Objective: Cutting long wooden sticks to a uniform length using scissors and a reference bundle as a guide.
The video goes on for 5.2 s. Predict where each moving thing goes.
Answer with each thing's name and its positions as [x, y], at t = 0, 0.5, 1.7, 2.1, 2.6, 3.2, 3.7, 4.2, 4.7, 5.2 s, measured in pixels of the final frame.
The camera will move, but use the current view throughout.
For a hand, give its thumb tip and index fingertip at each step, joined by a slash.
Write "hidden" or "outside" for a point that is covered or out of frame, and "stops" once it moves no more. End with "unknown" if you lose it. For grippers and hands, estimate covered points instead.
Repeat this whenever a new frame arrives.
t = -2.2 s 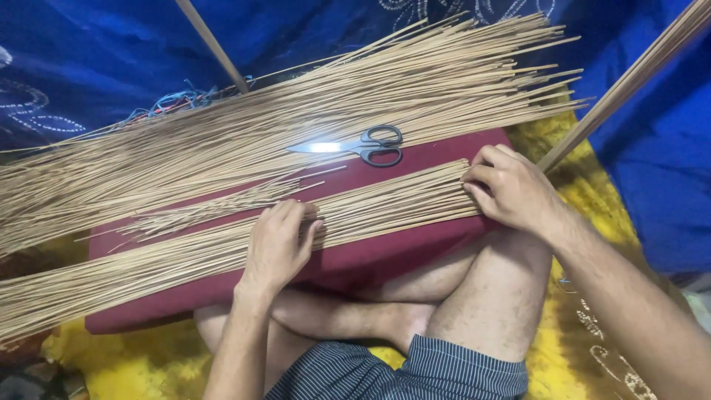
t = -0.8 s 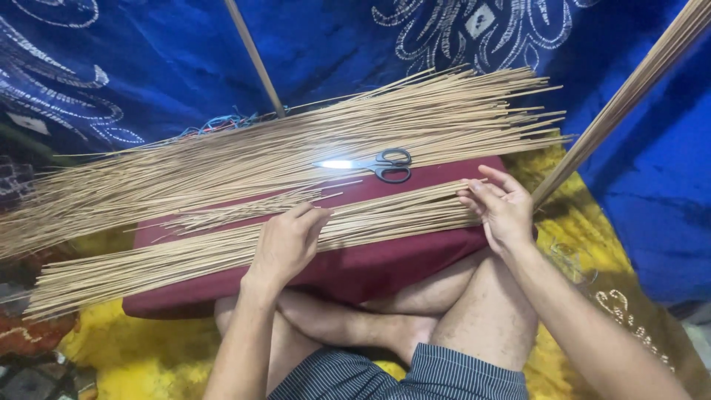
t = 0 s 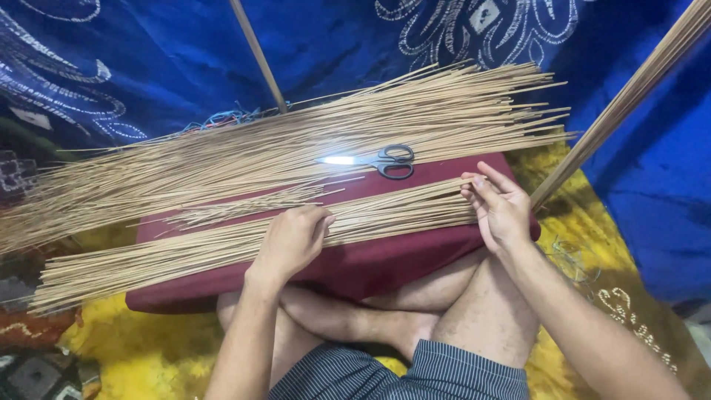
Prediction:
pair of thin wooden sticks: [280, 219] [283, 225] [329, 238] [362, 231] [379, 232] [370, 238] [371, 239] [374, 225] [366, 239] [354, 246]
left hand: [325, 220]/[331, 223] [333, 225]/[335, 234] [350, 236]/[342, 237] [324, 229]/[322, 228] [324, 235]/[323, 228] [304, 232]/[307, 223] [337, 239]/[340, 233] [309, 228]/[288, 211] [307, 207]/[317, 195] [300, 219]/[310, 207]
right hand: [477, 181]/[483, 163] [480, 179]/[488, 169] [387, 243]/[384, 240] [402, 242]/[400, 236] [412, 245]/[406, 239] [398, 249]/[388, 247] [370, 245]/[353, 237] [386, 229]/[376, 233] [370, 237]/[360, 240] [402, 172]/[400, 160]

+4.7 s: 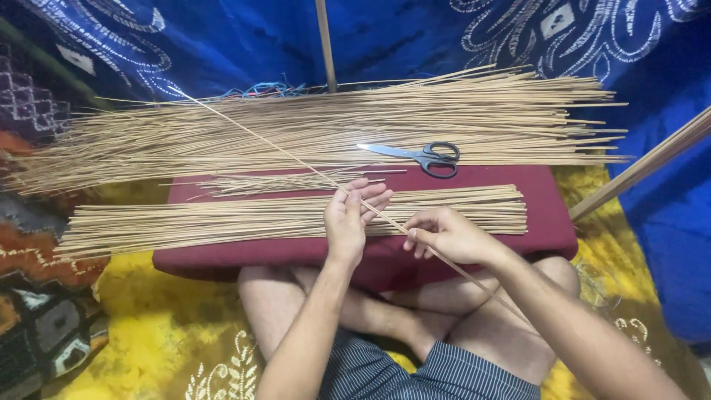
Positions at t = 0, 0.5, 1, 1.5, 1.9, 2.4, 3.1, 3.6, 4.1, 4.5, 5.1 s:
scissors with dark handles: [417, 157] [419, 157] [423, 167] [370, 196] [357, 196] [354, 195] [354, 197] [363, 173] [408, 161] stops
pair of thin wooden sticks: [409, 233] [393, 239] [391, 237] [391, 239] [388, 237] [387, 238] [451, 284] [456, 291] [460, 295] [458, 283] [527, 225]
left hand: [352, 192]/[363, 181] [341, 202]/[353, 191] [344, 203]/[354, 192] [340, 203]/[354, 200] [341, 204]/[355, 204] [343, 202]/[361, 205] [348, 204]/[360, 208] [350, 201]/[364, 196] [341, 204]/[358, 197] [321, 187]/[337, 178] [267, 182]/[212, 185]
right hand: [415, 232]/[402, 233] [447, 169]/[446, 156] [447, 189]/[446, 170] [395, 212]/[413, 194] [388, 203]/[394, 187] [382, 205]/[389, 186] [382, 205]/[386, 188] [391, 186]/[394, 165] [437, 170]/[436, 154] [387, 221]/[387, 239] [416, 211]/[414, 217]

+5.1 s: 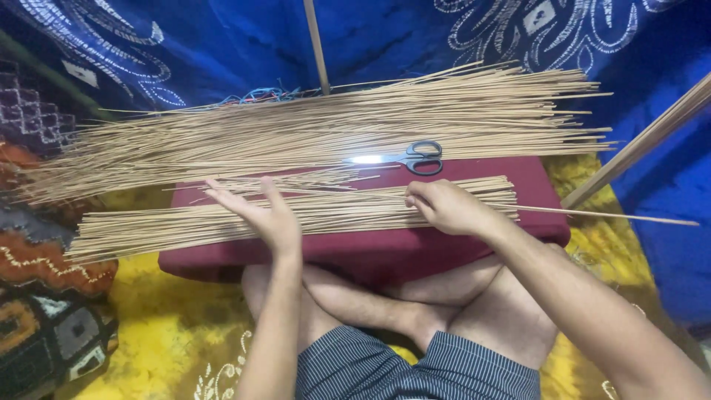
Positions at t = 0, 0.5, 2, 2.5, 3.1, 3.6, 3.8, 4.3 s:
pair of thin wooden sticks: [520, 208] [493, 204] [337, 204] [333, 197] hidden hidden hidden hidden
left hand: [270, 177]/[218, 182] [390, 202]/[388, 194] [380, 201]/[382, 201] [387, 189]/[386, 191] [391, 192]/[389, 186] [389, 196]/[386, 194] [379, 196]/[377, 192] [384, 206]/[381, 190]
right hand: [413, 199]/[411, 206] [407, 205]/[398, 205] [436, 202]/[436, 200] [520, 192]/[516, 180] [523, 189]/[526, 178] [530, 185]/[528, 177] [523, 197]/[534, 172] [497, 217]/[532, 176]

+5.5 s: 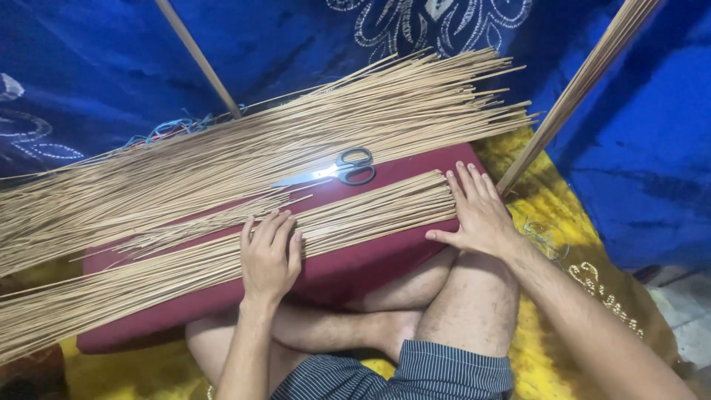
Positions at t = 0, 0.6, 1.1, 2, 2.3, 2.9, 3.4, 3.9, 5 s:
left hand: [302, 231]/[295, 218] [290, 237]/[287, 227] [174, 248]/[169, 229] [182, 246]/[182, 233] [177, 246]/[181, 235] [179, 246]/[184, 237] [184, 250]/[191, 242] [191, 248]/[197, 240] [235, 212]/[240, 212]
right hand: [430, 239]/[451, 174] [411, 199]/[421, 164] [260, 206]/[256, 196] [243, 207]/[244, 203] [250, 203]/[252, 200] [316, 173]/[311, 169] [332, 184]/[319, 171] [351, 192]/[344, 182] [353, 181]/[347, 170]

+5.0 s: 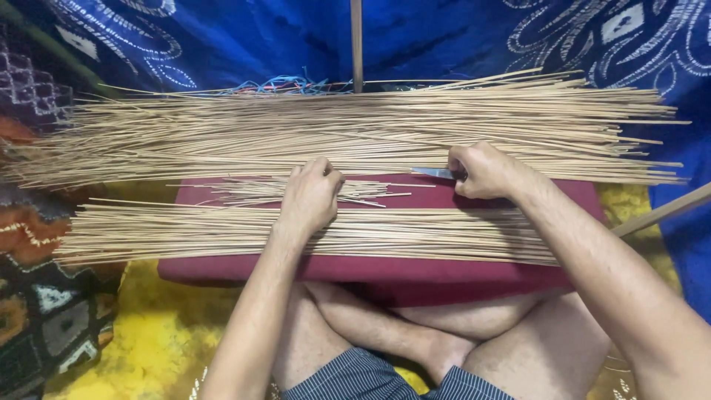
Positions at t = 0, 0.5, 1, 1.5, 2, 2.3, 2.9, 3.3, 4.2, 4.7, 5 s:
long thin wooden stick: hidden hidden hidden hidden hidden hidden [357, 162] [360, 157] [383, 188] [357, 213] [346, 221]
left hand: [337, 184]/[340, 185] [338, 186]/[335, 187] [335, 203]/[340, 182] [335, 200]/[340, 184] [336, 199]/[339, 188] [340, 200]/[340, 188] [358, 178]/[356, 173] [359, 164]/[356, 165] [400, 195]/[408, 191] [385, 220]/[392, 219] [427, 225]/[431, 223]
right hand: [463, 187]/[458, 173] [460, 187]/[453, 172] [458, 185]/[451, 179] [457, 187]/[452, 180] [454, 185]/[443, 178] [454, 174]/[447, 172] [438, 176]/[441, 171] [442, 173]/[441, 167] [444, 196]/[444, 195] [492, 223]/[489, 215] [460, 228]/[457, 221]

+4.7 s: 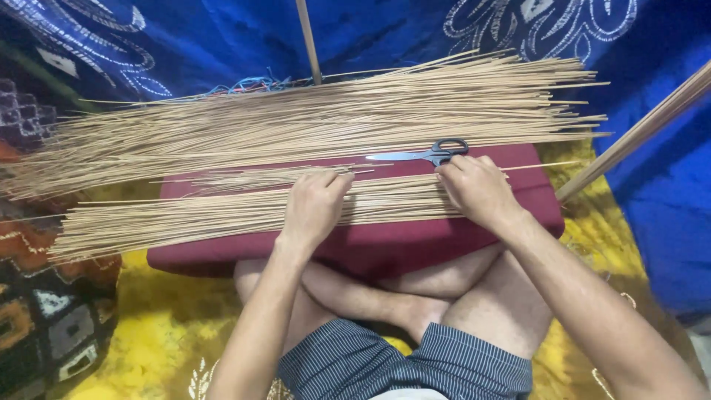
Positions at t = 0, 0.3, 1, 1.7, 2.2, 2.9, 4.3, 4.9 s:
long thin wooden stick: [322, 181] [314, 189] [308, 193] [309, 190] [309, 191] [305, 183] [329, 208] [372, 208]
left hand: [346, 182]/[352, 181] [386, 185]/[389, 184] [352, 190]/[354, 187] [353, 197]/[355, 187] [353, 197]/[355, 187] [350, 181]/[357, 179] [396, 211]/[397, 215] [398, 213]/[394, 213]
right hand: [444, 180]/[441, 174] [416, 186]/[412, 180] [511, 186]/[508, 178] [509, 190]/[507, 183] [507, 195]/[507, 188] [531, 166]/[537, 152] [440, 215]/[433, 212] [423, 226]/[417, 220]

